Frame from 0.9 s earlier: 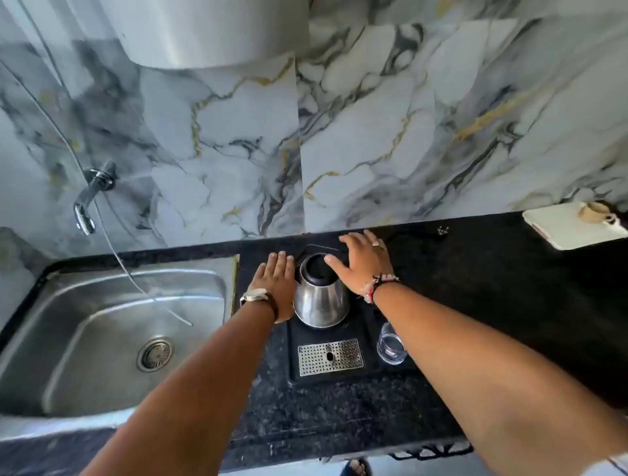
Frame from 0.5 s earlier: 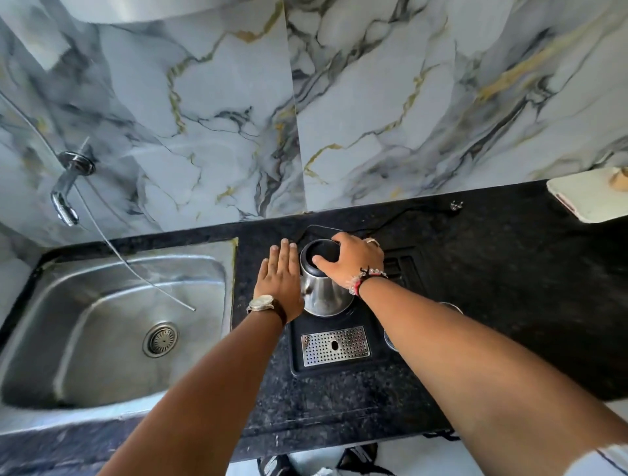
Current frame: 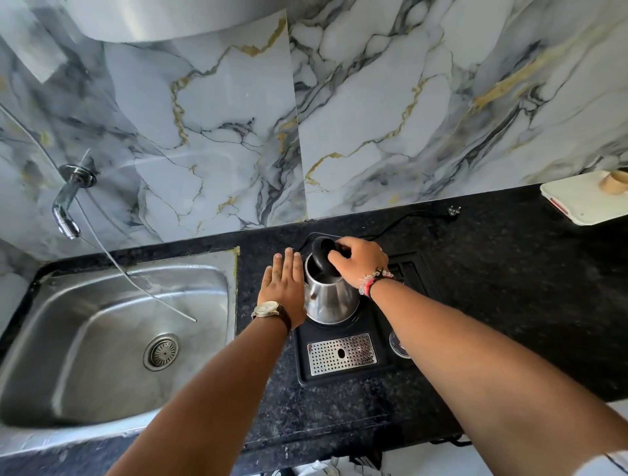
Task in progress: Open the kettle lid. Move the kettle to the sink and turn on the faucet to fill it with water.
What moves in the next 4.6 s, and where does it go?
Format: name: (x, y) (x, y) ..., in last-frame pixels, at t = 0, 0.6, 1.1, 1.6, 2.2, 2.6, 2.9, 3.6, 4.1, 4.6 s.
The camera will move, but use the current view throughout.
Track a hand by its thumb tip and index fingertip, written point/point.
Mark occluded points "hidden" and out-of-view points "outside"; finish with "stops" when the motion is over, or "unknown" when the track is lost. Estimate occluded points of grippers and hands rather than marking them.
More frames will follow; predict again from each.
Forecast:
steel electric kettle with black lid: (331, 288) (330, 287) (280, 279) (146, 303) (99, 272) (112, 268) (112, 269) (103, 267) stops
chrome faucet: (69, 197) (69, 197) (69, 197) (69, 197) (69, 197) (69, 199) (77, 198) (75, 196) (78, 197) (83, 200)
left hand: (306, 295)/(293, 254) (307, 297)/(293, 254) (248, 263)/(242, 245) (111, 297)/(102, 263) (62, 258)/(74, 244) (70, 224)/(51, 232) (72, 223)/(66, 232) (72, 221)/(67, 192) (74, 224)/(68, 193) (77, 228)/(72, 193)
right hand: (331, 252)/(332, 248) (363, 244)/(364, 267) (320, 223)/(315, 249) (186, 257)/(183, 271) (118, 228)/(125, 245) (129, 227)/(141, 243) (127, 227)/(142, 242) (121, 225)/(131, 240) (122, 228)/(123, 241) (121, 227)/(122, 242)

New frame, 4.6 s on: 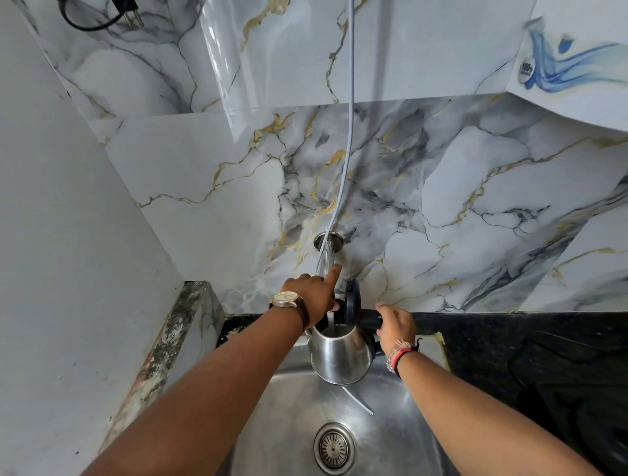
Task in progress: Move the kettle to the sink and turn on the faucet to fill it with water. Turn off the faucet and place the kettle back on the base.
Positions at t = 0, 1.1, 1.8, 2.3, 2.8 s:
steel electric kettle with black lid: (341, 347) (346, 349) (436, 417) outside outside
left hand: (336, 300)/(337, 262) (331, 293)/(326, 258) (457, 380)/(457, 339) outside outside
right hand: (377, 305)/(374, 321) (383, 309)/(381, 327) (485, 370)/(475, 383) outside outside

